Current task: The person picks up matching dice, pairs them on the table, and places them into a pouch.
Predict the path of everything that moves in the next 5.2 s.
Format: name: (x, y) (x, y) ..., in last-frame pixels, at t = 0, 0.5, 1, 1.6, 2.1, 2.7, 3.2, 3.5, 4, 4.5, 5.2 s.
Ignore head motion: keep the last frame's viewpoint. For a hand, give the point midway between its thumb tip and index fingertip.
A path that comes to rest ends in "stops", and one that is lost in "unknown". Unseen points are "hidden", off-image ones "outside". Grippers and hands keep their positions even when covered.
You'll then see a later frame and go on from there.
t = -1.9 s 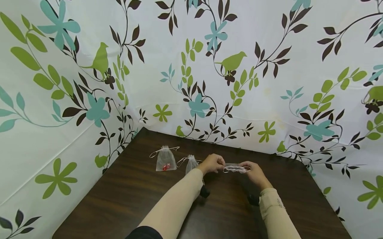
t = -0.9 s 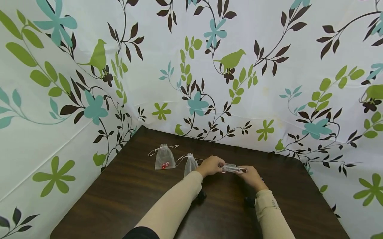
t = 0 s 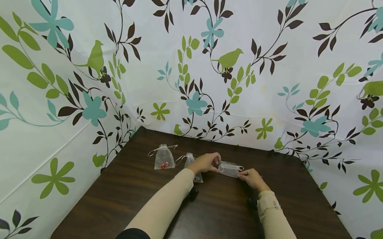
right hand: (237, 178) (237, 179) (236, 179) (236, 179) (241, 175) (258, 176) (260, 179) (259, 181) (260, 182) (261, 181) (257, 179)

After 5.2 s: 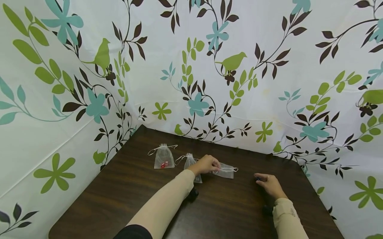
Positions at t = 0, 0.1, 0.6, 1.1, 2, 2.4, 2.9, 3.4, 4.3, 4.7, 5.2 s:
pair of blue dice: (259, 179) (258, 179) (254, 177) (252, 175) (248, 170) (245, 168) (242, 166) (238, 166) (231, 165) (230, 165) (226, 174)
right hand: (256, 181) (256, 181) (253, 179) (250, 177) (245, 172) (243, 169) (240, 168) (236, 168) (228, 166) stops

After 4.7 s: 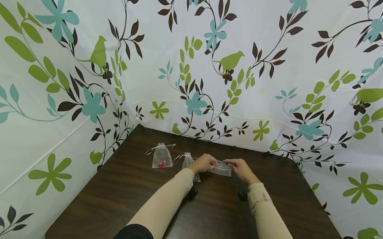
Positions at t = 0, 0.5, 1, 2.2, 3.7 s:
sheer white drawstring pouch: (222, 169) (222, 168) (220, 169) (221, 160) (222, 165)
pair of blue dice: (228, 164) (225, 172) (223, 173) (218, 165) (221, 168)
left hand: (217, 171) (217, 171) (216, 171) (217, 156) (210, 158)
right hand: (225, 165) (224, 165) (224, 165) (231, 161) (241, 167)

